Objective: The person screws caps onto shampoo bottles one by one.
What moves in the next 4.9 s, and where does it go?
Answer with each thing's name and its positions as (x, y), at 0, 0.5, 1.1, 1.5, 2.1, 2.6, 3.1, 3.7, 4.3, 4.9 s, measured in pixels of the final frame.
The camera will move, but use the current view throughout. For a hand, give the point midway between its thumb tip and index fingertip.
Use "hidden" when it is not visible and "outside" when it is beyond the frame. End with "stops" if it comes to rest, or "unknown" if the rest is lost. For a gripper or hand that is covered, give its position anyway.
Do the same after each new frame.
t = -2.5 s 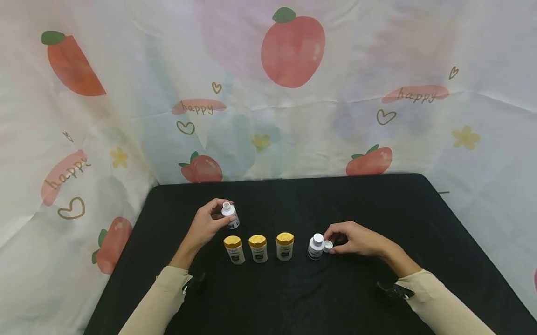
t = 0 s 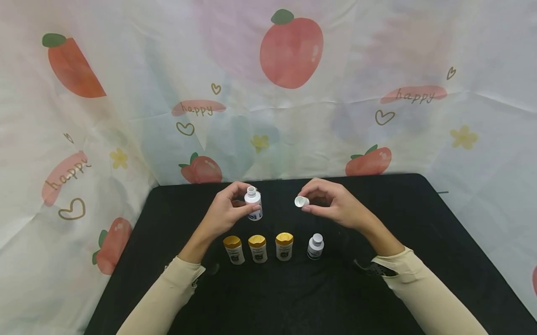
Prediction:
small white bottle with blue label: (253, 204) (263, 208) (271, 211) (276, 213) stops
white screw cap: (301, 202) (300, 200) (297, 197) (295, 194) (290, 192) (287, 194) (285, 197) stops
left hand: (267, 200) (276, 203) (285, 206) (290, 207) (291, 206) stops
right hand: (312, 205) (310, 203) (307, 199) (304, 195) (300, 193) (297, 195) (295, 198) stops

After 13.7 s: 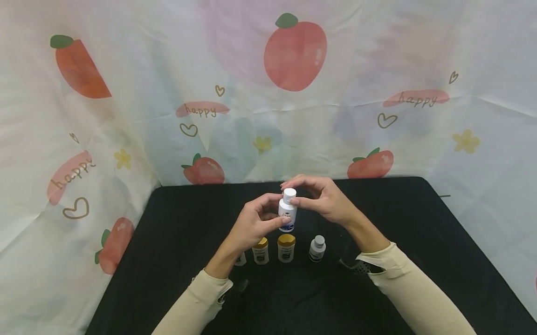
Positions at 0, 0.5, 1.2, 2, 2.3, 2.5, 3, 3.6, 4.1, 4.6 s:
small white bottle with blue label: (288, 213) (288, 213) (289, 213) (290, 213) (289, 214) (289, 213) (289, 210) (301, 212) (317, 216) (335, 224)
white screw cap: (289, 194) (291, 193) (290, 193) (292, 194) (291, 194) (290, 193) (290, 192) (304, 194) (321, 199) (338, 208)
left hand: (298, 209) (299, 208) (299, 209) (300, 209) (299, 209) (298, 208) (298, 207) (310, 207) (327, 210) (345, 217)
right hand: (298, 196) (299, 195) (298, 196) (299, 196) (299, 196) (298, 195) (301, 195) (313, 197) (329, 202) (348, 210)

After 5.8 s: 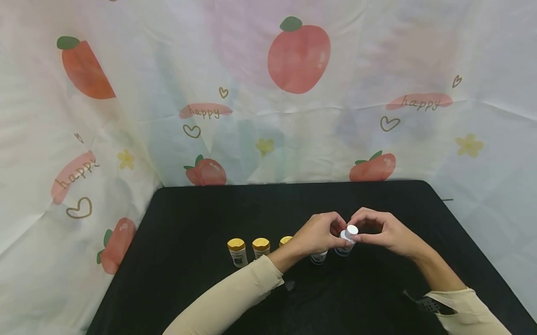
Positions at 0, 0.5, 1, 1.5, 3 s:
small white bottle with blue label: (346, 243) (345, 250) (344, 252) stops
white screw cap: (352, 231) (350, 238) (349, 241) stops
right hand: (362, 233) (360, 238) (360, 242) (359, 245) (358, 237)

